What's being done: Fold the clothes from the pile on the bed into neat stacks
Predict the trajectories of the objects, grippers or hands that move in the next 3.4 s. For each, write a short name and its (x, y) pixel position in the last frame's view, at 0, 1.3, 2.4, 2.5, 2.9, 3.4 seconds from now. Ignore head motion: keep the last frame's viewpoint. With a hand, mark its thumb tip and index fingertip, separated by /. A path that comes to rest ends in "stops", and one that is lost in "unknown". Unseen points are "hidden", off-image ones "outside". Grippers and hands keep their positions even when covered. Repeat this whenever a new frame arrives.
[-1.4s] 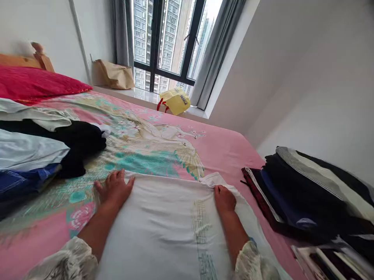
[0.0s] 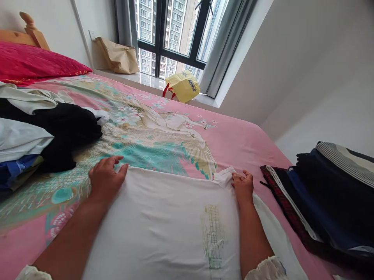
white printed T-shirt: (174, 224) outside stops
right hand: (234, 173)/(240, 171) (244, 206)/(249, 193) (267, 273)/(269, 245) (266, 273)/(268, 245) unknown

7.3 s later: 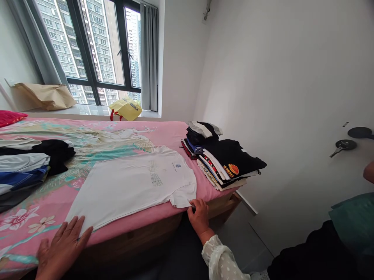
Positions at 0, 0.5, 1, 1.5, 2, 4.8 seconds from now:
white printed T-shirt: (137, 183) (137, 183) (139, 183) (138, 184) (138, 184) (139, 192)
right hand: (192, 206)/(190, 203) (195, 206)/(192, 202) (195, 204)/(195, 199) (203, 208)/(199, 200) (198, 195)/(189, 193) (182, 174)/(183, 177)

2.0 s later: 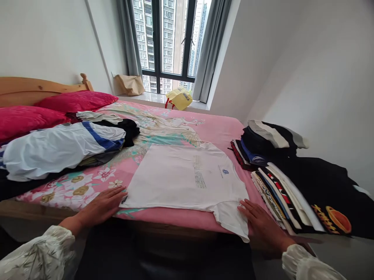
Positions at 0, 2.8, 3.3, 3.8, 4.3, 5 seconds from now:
right hand: (251, 218)/(239, 210) (231, 182)/(232, 185) (234, 179)/(235, 176) (204, 208)/(201, 197) (195, 201)/(189, 193) (202, 205)/(197, 202)

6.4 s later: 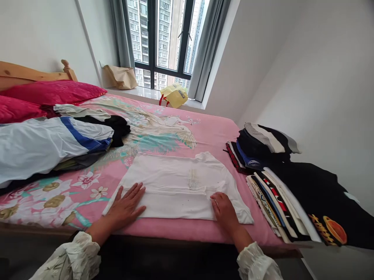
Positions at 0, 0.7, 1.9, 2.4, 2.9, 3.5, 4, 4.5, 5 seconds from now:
white printed T-shirt: (177, 187) (177, 187) (174, 185) (178, 193) (178, 195) (178, 197) (177, 197) (176, 195) (173, 192)
left hand: (141, 205)/(142, 188) (139, 188)/(140, 177) (142, 157)/(146, 153) (129, 169)/(133, 172) (125, 179)/(131, 181) (120, 186)/(129, 184) (137, 182)/(142, 176) unknown
right hand: (213, 201)/(212, 194) (208, 188)/(207, 184) (205, 159)/(205, 157) (219, 172)/(222, 173) (227, 189)/(222, 184) (233, 198)/(223, 194) (200, 185)/(200, 180) (179, 190)/(174, 188) (177, 188)/(174, 185)

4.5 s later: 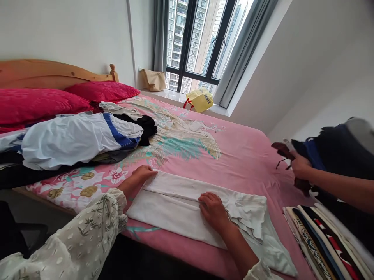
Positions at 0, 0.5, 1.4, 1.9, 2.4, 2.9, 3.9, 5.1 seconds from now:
white printed T-shirt: (200, 209) (201, 208) (201, 208) (201, 208) (201, 208) (194, 205) (201, 201) (193, 198)
right hand: (204, 204)/(199, 201) (202, 201)/(198, 197) (204, 182)/(200, 180) (197, 191)/(193, 186) (235, 188)/(230, 188) (262, 219)/(266, 230) (257, 216)/(248, 208) (252, 197)/(252, 190)

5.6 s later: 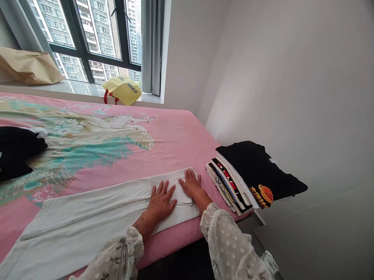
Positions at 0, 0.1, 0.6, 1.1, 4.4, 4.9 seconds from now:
white printed T-shirt: (117, 214) (117, 214) (117, 214) (117, 211) (135, 205) (139, 205)
left hand: (174, 200)/(175, 186) (174, 200)/(175, 186) (174, 200)/(174, 186) (173, 200)/(174, 186) (24, 235)/(21, 251) (55, 215)/(42, 224)
right hand: (179, 179)/(185, 170) (176, 180)/(183, 170) (181, 175)/(185, 169) (189, 167)/(191, 171) outside outside

